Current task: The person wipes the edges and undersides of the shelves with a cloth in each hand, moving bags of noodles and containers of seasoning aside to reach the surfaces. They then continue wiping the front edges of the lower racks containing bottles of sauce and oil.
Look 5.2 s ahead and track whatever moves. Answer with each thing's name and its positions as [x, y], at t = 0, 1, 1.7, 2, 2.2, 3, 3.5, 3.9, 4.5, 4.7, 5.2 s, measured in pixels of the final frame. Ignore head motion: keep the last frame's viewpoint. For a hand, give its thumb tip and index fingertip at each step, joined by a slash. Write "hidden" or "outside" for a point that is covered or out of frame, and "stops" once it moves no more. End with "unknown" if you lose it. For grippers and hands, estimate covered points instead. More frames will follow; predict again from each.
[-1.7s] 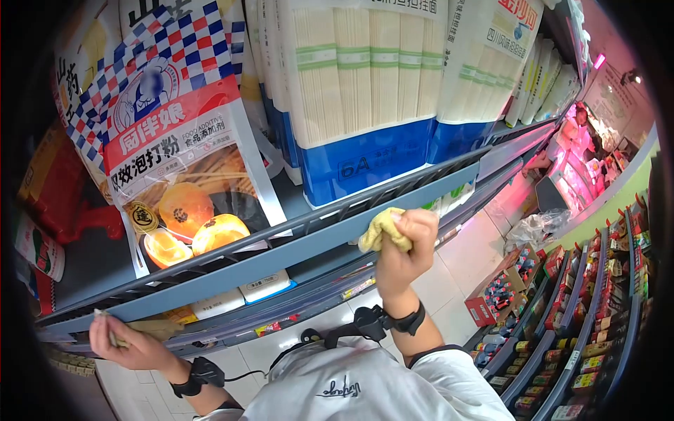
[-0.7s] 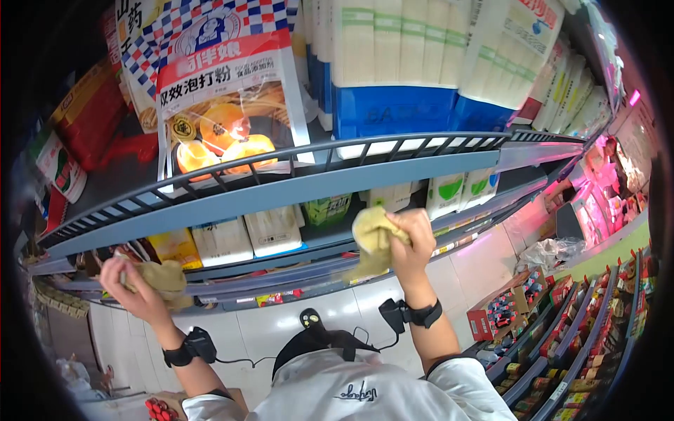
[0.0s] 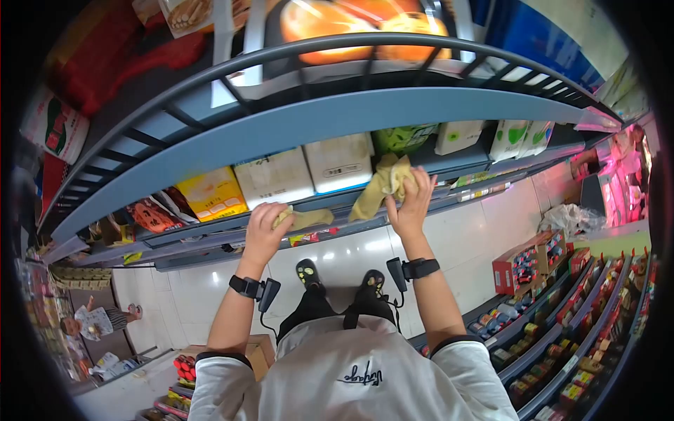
yellow cleaning cloth: [300, 219] [255, 230] [212, 245] [225, 276] [226, 258] [237, 241] [219, 243] [219, 240] [195, 247] [227, 240] [164, 253]
yellow cleaning cloth: [383, 184] [360, 204] [300, 219] [270, 236] [247, 239] [274, 224] [287, 222] [329, 210] [367, 204] [264, 227] [375, 208]
left hand: [287, 223]/[291, 215] [243, 236]/[254, 232] [206, 258]/[204, 252] [207, 255]/[212, 246] [207, 243]/[221, 240] [213, 228]/[225, 223] [208, 247]/[214, 239] [203, 240]/[213, 232] [181, 244]/[190, 237] [209, 231]/[222, 226] [149, 246]/[157, 242]
right hand: [389, 193]/[402, 175] [352, 214]/[366, 207] [297, 228]/[319, 210] [266, 240]/[272, 226] [236, 242]/[239, 228] [272, 217]/[276, 208] [288, 217]/[299, 206] [326, 206]/[338, 199] [361, 203]/[372, 197] [254, 227]/[262, 215] [379, 201]/[378, 195]

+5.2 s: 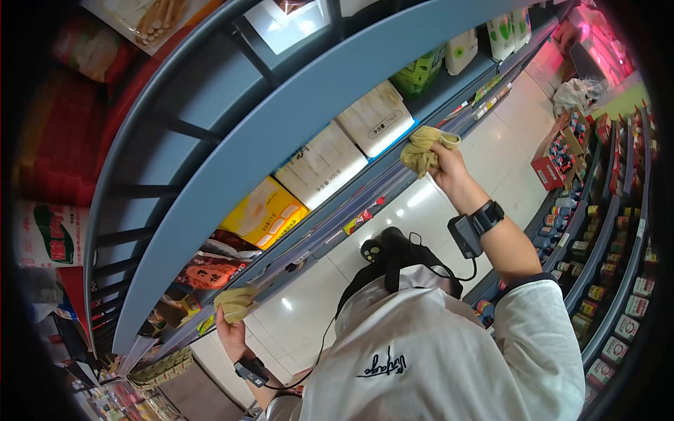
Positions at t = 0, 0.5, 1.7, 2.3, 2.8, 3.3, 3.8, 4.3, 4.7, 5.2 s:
yellow cleaning cloth: [236, 303] [263, 280] [217, 336] [242, 310] [297, 261] [329, 242] [402, 166] [472, 122] [499, 93] [499, 82]
yellow cleaning cloth: [424, 151] [326, 226] [224, 308] [315, 235] [350, 206] [413, 154] [486, 91] [504, 78] [517, 65] [533, 50]
left hand: [217, 304]/[223, 296] [239, 289]/[244, 278] [203, 328]/[214, 325] [228, 306]/[241, 300] [275, 260]/[289, 252] [316, 241]/[326, 236] [399, 170]/[396, 162] [464, 115]/[466, 116] [493, 86]/[495, 89] [496, 76]/[494, 75]
right hand: [425, 142]/[420, 137] [325, 221]/[330, 206] [218, 309]/[224, 296] [314, 225]/[327, 213] [348, 199]/[357, 184] [411, 148]/[416, 142] [484, 86]/[483, 81] [503, 72]/[502, 72] [516, 60]/[514, 57] [532, 45]/[530, 48]

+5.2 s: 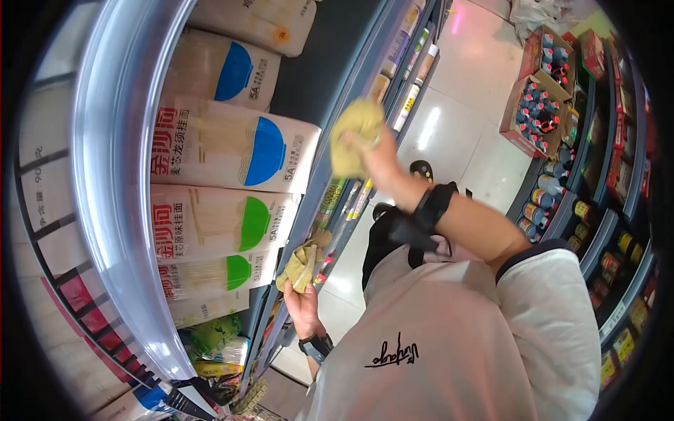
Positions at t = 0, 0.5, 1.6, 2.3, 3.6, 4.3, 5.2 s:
yellow cleaning cloth: [300, 265] [303, 262] [301, 264] [302, 286] [303, 290] [300, 296] [299, 321]
yellow cleaning cloth: [355, 136] [385, 69] [405, 27] [317, 257] [312, 270] [322, 260] [301, 296]
left hand: [286, 277]/[290, 263] [277, 274]/[284, 260] [275, 273]/[285, 260] [279, 278]/[291, 265] [298, 292]/[299, 282] [291, 303]/[295, 295] [291, 319]/[300, 314]
right hand: [342, 136]/[354, 120] [374, 64]/[384, 57] [399, 11]/[405, 10] [310, 269]/[308, 243] [304, 274]/[314, 259] [317, 265]/[327, 254] [297, 299]/[301, 288]

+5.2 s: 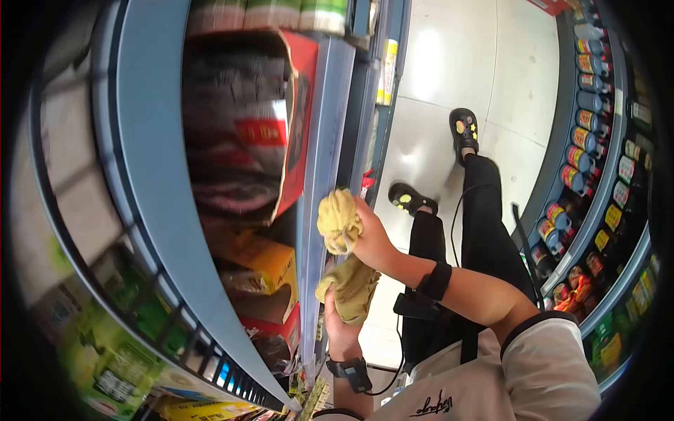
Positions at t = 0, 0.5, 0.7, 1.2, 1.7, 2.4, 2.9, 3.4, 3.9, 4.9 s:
yellow cleaning cloth: [350, 286] [339, 297] [338, 302] [346, 295] [344, 296] [338, 303] [315, 307] [323, 249] [349, 193] [340, 226]
yellow cleaning cloth: [338, 220] [321, 200] [323, 261] [331, 250] [320, 235] [327, 242] [334, 226] [335, 146] [334, 142] [341, 99]
left hand: [331, 287]/[347, 269] [337, 308]/[321, 302] [337, 305]/[322, 294] [343, 297]/[324, 285] [343, 296]/[321, 285] [340, 303]/[317, 286] [334, 305]/[289, 312] [318, 261]/[292, 250] [352, 206]/[341, 185] [334, 247]/[333, 240]
right hand: [331, 231]/[333, 199] [330, 215]/[326, 190] [345, 262]/[328, 250] [341, 272]/[324, 268] [330, 270]/[312, 274] [330, 280]/[312, 280] [328, 272]/[311, 268] [349, 139]/[318, 138] [343, 139]/[317, 129] [351, 92]/[321, 91]

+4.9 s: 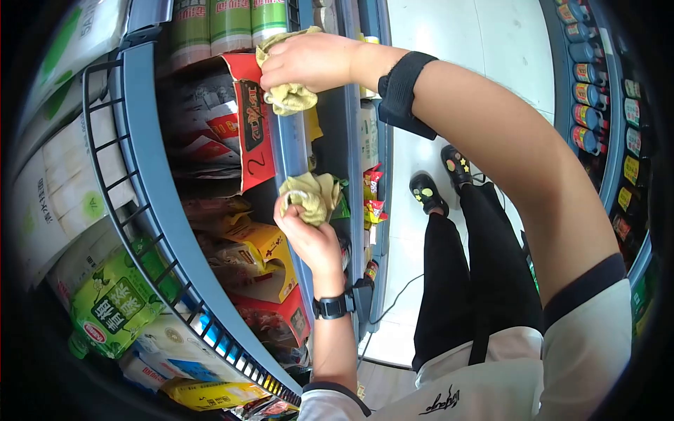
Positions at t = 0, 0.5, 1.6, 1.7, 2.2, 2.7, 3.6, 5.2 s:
yellow cleaning cloth: [310, 197] [348, 264] [321, 268] [321, 269] [304, 256] [320, 258] [333, 331] [333, 348]
yellow cleaning cloth: [286, 89] [303, 56] [343, 196] [333, 194] [333, 196] [331, 198] [327, 229] [313, 266]
left hand: [309, 218]/[301, 208] [347, 288]/[339, 284] [331, 278]/[313, 277] [327, 278]/[310, 278] [316, 255]/[290, 256] [321, 264]/[308, 259] [331, 341]/[323, 338] [334, 355]/[327, 355]
right hand: [295, 82]/[268, 87] [306, 42]/[286, 33] [332, 236]/[316, 236] [325, 237]/[317, 235] [313, 241]/[314, 236] [323, 235]/[305, 233] [329, 227]/[302, 232] [320, 261]/[297, 271]

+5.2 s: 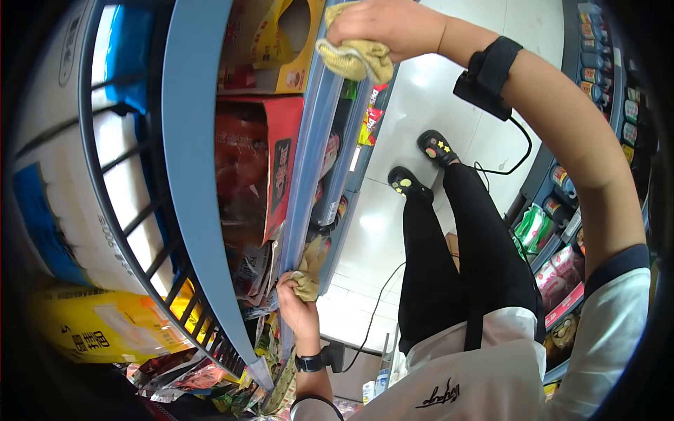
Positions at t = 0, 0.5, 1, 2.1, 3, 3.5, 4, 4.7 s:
yellow cleaning cloth: [306, 276] hidden hidden [307, 289] [309, 275] [320, 232] [320, 240] [319, 251]
yellow cleaning cloth: [355, 53] hidden hidden [346, 108] [332, 125] [360, 60] [358, 48] [354, 32]

